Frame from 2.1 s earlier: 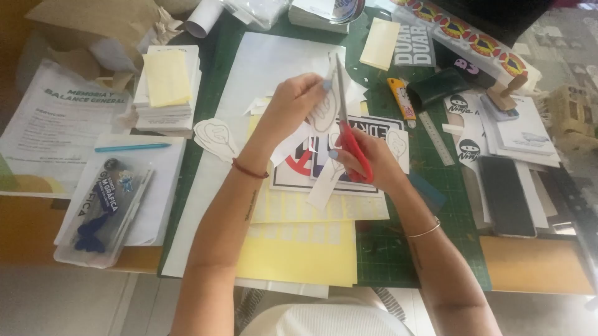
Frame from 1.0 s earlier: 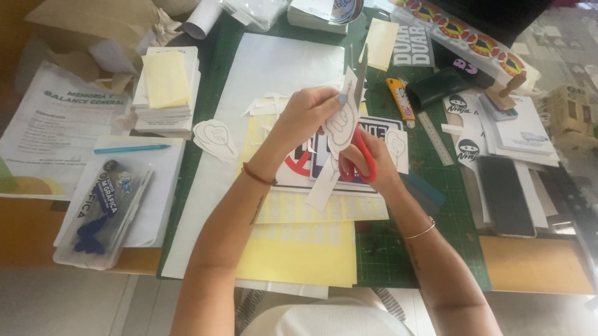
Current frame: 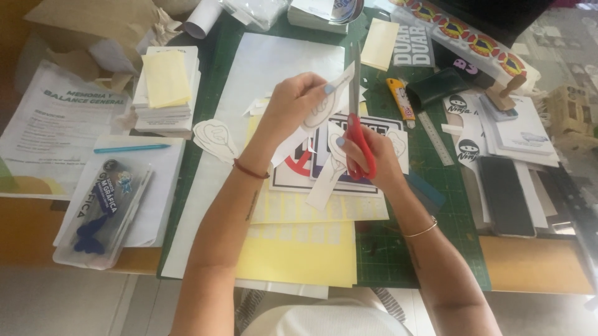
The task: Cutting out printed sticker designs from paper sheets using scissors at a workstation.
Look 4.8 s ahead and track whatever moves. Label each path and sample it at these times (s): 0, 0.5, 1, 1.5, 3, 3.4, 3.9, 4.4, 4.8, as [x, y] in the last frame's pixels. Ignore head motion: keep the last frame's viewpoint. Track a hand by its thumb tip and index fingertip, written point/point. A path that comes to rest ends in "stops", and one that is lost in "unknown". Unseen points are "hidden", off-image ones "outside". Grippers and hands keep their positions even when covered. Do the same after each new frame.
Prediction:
red-handled scissors: [354, 121] [358, 120] [354, 125] [362, 121] [345, 130] [344, 130] [367, 116] [387, 112] [394, 108]
white paper sticker with outline drawing: [324, 105] [326, 112] [310, 96] [321, 90] [306, 76] [308, 76] [217, 64] [216, 137] [217, 136]
left hand: [326, 88]/[330, 91] [332, 100]/[334, 104] [307, 89]/[311, 82] [310, 92]/[312, 98] [299, 66]/[299, 67] [300, 63]/[299, 67] [199, 61]/[210, 47] [199, 114]/[194, 117] [338, 138]/[357, 119]
right hand: [341, 142]/[341, 145] [342, 142]/[344, 141] [348, 150]/[352, 156] [351, 144]/[352, 148] [338, 159]/[341, 157] [338, 159]/[343, 157] [351, 138]/[350, 139] [370, 129]/[372, 127] [376, 132]/[387, 111]

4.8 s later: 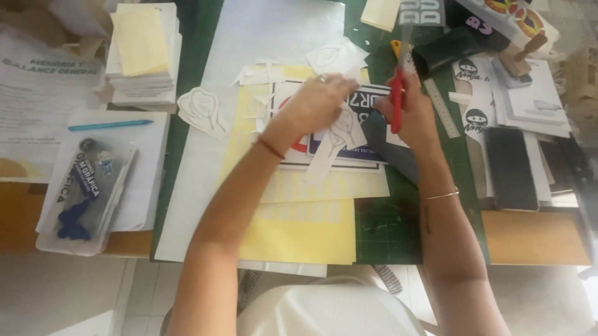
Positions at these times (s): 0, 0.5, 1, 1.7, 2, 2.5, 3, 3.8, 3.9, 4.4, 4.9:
red-handled scissors: [400, 75] [387, 79] [434, 63] [340, 105] [337, 104] [338, 103] [352, 103] [359, 102] [360, 102] [358, 89] [348, 96]
pointed white paper sticker with outline drawing: [349, 124] [353, 129] [380, 55] [286, 16] [300, 26] [295, 27] [325, 42] [346, 45] [345, 45] [331, 44] [327, 55]
left hand: [337, 109]/[358, 87] [338, 121]/[349, 110] [362, 59]/[326, 12] [304, 37]/[299, 57] [317, 47]/[304, 70] [316, 43]/[312, 64] [331, 56]/[328, 67] [340, 61]/[339, 75] [340, 60]/[339, 75] [321, 63]/[324, 64] [322, 71]/[327, 57]
right hand: [379, 101]/[391, 78] [373, 110]/[380, 88] [388, 85]/[405, 65] [323, 138]/[328, 118] [322, 138]/[326, 122] [323, 133]/[328, 118] [331, 129]/[333, 112] [339, 117]/[338, 119] [341, 117]/[341, 121] [339, 115]/[341, 113] [327, 125]/[329, 118]

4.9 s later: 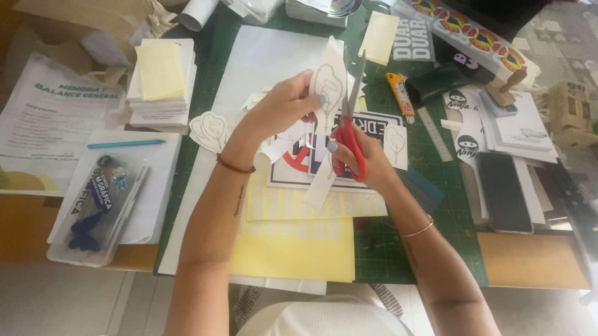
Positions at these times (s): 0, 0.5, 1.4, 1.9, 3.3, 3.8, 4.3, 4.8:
red-handled scissors: [347, 121] [349, 121] [350, 121] [345, 123] [348, 124] [344, 123] [359, 113] [356, 116]
pointed white paper sticker with outline drawing: [329, 86] [335, 90] [325, 93] [326, 97] [326, 108] [313, 98] [328, 76] [329, 77]
left hand: [324, 99]/[328, 87] [331, 100]/[332, 87] [316, 99]/[321, 86] [323, 102]/[325, 99] [326, 95]/[327, 110] [314, 88]/[315, 96] [288, 94]/[317, 60] [326, 77]/[331, 84]
right hand: [328, 147]/[329, 141] [331, 144]/[333, 141] [331, 146]/[334, 140] [328, 149]/[331, 147] [332, 148]/[335, 153] [335, 155]/[338, 153] [347, 138]/[345, 142] [339, 142]/[340, 138]

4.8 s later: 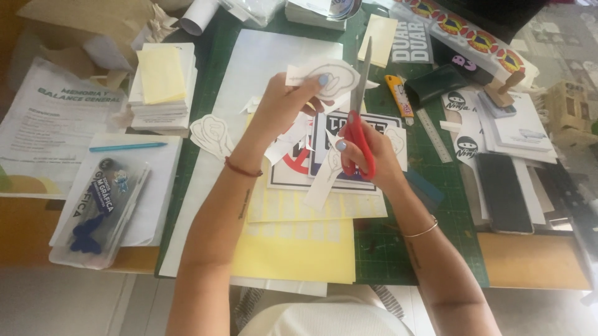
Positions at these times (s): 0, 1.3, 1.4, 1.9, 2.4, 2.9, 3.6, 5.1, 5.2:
red-handled scissors: [355, 118] [353, 120] [352, 120] [358, 121] [340, 132] [355, 131] [381, 111] [347, 123] [346, 123]
pointed white paper sticker with outline drawing: [328, 79] [321, 85] [321, 85] [299, 83] [316, 91] [336, 101] [329, 97] [329, 87] [328, 87]
left hand: [325, 80]/[330, 86] [314, 84]/[316, 92] [311, 85]/[314, 91] [294, 80]/[276, 97] [315, 86]/[293, 104] [340, 92]/[358, 83] [331, 91]/[343, 94] [330, 81]/[325, 89] [328, 80]/[324, 87]
right hand: [338, 144]/[339, 139] [337, 150]/[341, 144] [338, 150]/[340, 144] [366, 119]/[343, 146] [329, 160]/[327, 149] [388, 136]/[326, 156] [415, 116]/[351, 123] [332, 149]/[337, 148] [332, 150]/[337, 149]

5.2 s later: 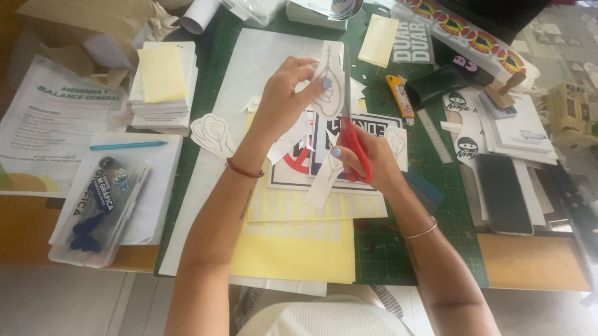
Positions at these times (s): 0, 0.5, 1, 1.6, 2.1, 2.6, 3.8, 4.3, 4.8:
red-handled scissors: [347, 122] [342, 124] [352, 125] [355, 129] [351, 129] [357, 128] [396, 108] [372, 116] [375, 113]
pointed white paper sticker with outline drawing: [329, 86] [321, 89] [337, 106] [342, 114] [336, 119] [343, 123] [334, 146] [260, 125] [215, 137]
left hand: [328, 79]/[324, 86] [324, 74]/[326, 83] [342, 94]/[338, 103] [345, 99]/[349, 110] [340, 89]/[340, 98] [343, 95]/[343, 105] [343, 128]/[337, 124] [259, 113]/[259, 113] [210, 111]/[217, 100]
right hand: [332, 149]/[337, 148] [328, 154]/[334, 149] [333, 146]/[336, 144] [335, 150]/[339, 148] [334, 149]/[339, 153] [335, 150]/[341, 154] [363, 126]/[381, 104] [342, 137]/[351, 120] [348, 137]/[356, 118]

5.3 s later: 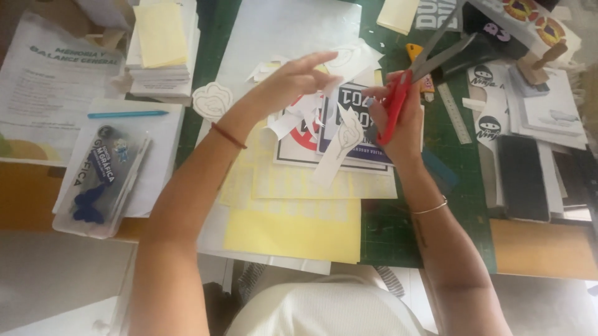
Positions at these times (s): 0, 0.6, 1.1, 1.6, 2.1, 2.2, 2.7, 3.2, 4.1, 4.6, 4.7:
red-handled scissors: [407, 77] [368, 87] [314, 64] [375, 74] [365, 66] [375, 61] [398, 69] [394, 92] [368, 107] stops
long white paper strip with outline drawing: [338, 147] [338, 147] [338, 147] [338, 147] [349, 124] [350, 123] [349, 131] [361, 115] [348, 62] [363, 72] [360, 76]
left hand: [338, 81]/[338, 57] [294, 80]/[307, 63] [292, 120]/[303, 115] [317, 117]/[310, 124] [327, 162]/[339, 136] [320, 161]/[340, 136] [323, 167]/[344, 158] [362, 155]/[376, 146] [342, 43]/[345, 53] [351, 58]/[353, 63] [351, 61]/[353, 66]
right hand: [371, 98]/[387, 81] [350, 98]/[359, 75] [316, 76]/[321, 73] [370, 96]/[374, 83] [362, 84]/[372, 70] [366, 82]/[382, 61] [378, 93]/[391, 77] [370, 112]/[372, 108] [347, 129]/[346, 113] [347, 131]/[348, 122] [348, 131]/[349, 123]

